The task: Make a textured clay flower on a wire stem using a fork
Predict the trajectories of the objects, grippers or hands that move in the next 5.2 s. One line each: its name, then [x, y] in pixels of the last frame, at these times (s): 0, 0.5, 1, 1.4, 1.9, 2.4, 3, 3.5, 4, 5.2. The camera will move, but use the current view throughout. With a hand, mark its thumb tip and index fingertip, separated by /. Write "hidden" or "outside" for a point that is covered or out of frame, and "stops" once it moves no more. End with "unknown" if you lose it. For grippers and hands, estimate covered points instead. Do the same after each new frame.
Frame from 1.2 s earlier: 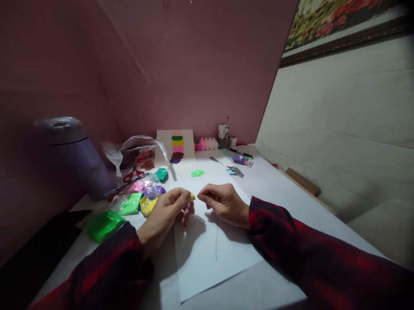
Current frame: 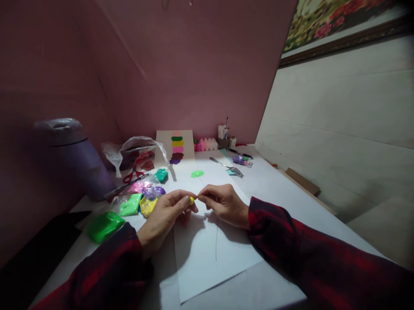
left hand: [197, 196]/[197, 202] [197, 194]/[195, 205] [194, 191]/[196, 203] [200, 203]/[190, 201] [200, 205]/[192, 197] [201, 206]/[195, 199] [201, 206]/[194, 199] [200, 204]/[196, 197] [199, 199]/[195, 200] [202, 205]/[195, 199]

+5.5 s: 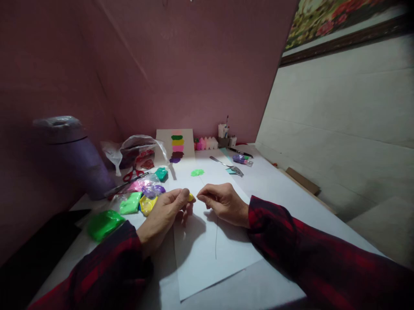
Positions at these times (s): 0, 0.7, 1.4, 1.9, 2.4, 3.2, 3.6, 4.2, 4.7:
left hand: [193, 189]/[192, 208] [193, 190]/[192, 206] [194, 189]/[192, 207] [201, 202]/[191, 200] [200, 202]/[196, 198] [200, 198]/[194, 201] [201, 203]/[192, 199] [199, 199]/[192, 201] [200, 198]/[192, 200]

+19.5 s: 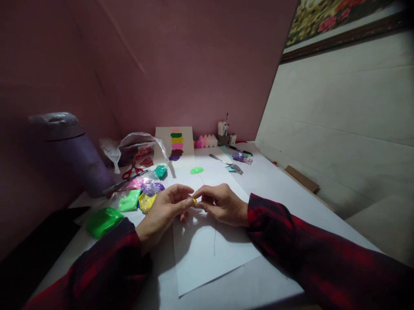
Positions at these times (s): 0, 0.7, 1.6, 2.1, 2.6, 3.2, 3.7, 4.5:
left hand: [199, 198]/[194, 195] [199, 197]/[193, 197] [198, 194]/[194, 201] [198, 194]/[194, 206] stops
right hand: [196, 205]/[193, 201] [199, 200]/[195, 197] [198, 201]/[195, 197] [198, 200]/[194, 193] [198, 201]/[194, 197] stops

